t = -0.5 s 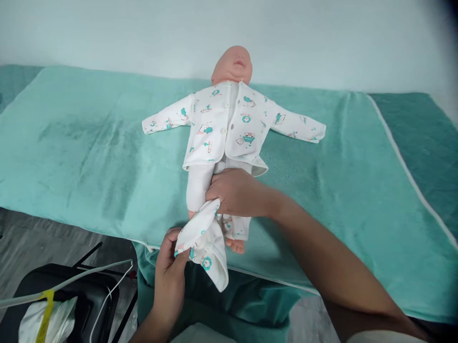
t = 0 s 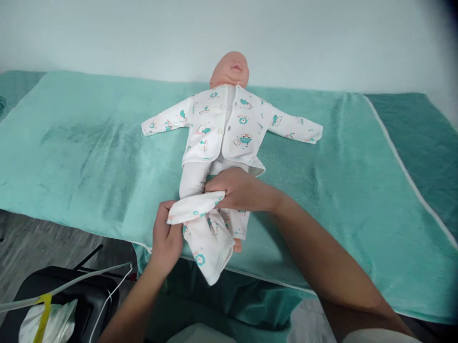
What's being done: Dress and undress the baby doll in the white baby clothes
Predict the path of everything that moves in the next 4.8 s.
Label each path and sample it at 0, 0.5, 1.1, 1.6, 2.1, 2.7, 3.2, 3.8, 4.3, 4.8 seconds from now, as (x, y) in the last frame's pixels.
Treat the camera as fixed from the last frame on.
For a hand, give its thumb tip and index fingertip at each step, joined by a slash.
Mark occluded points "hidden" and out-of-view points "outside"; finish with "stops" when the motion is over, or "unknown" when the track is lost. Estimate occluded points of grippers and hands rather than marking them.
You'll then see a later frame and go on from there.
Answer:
white printed baby pants: (211, 229) (207, 192) (214, 195) (214, 195) (214, 195) (211, 194) (213, 186) (213, 187) (214, 177) (217, 171)
white printed baby jacket: (226, 126) (226, 126) (226, 126) (229, 115) (228, 127) (220, 120) stops
left hand: (182, 210)/(181, 212) (185, 147)/(181, 157) (176, 149)/(173, 148) (203, 152)/(201, 151) (174, 147)/(169, 146) (190, 170)/(191, 172) (193, 143)/(189, 148) (194, 156)/(186, 157) (196, 126)/(190, 131) (197, 121)/(191, 127)
right hand: (204, 204)/(222, 203) (209, 180)/(208, 179) (232, 154)/(234, 158) (239, 148)/(242, 157) unknown

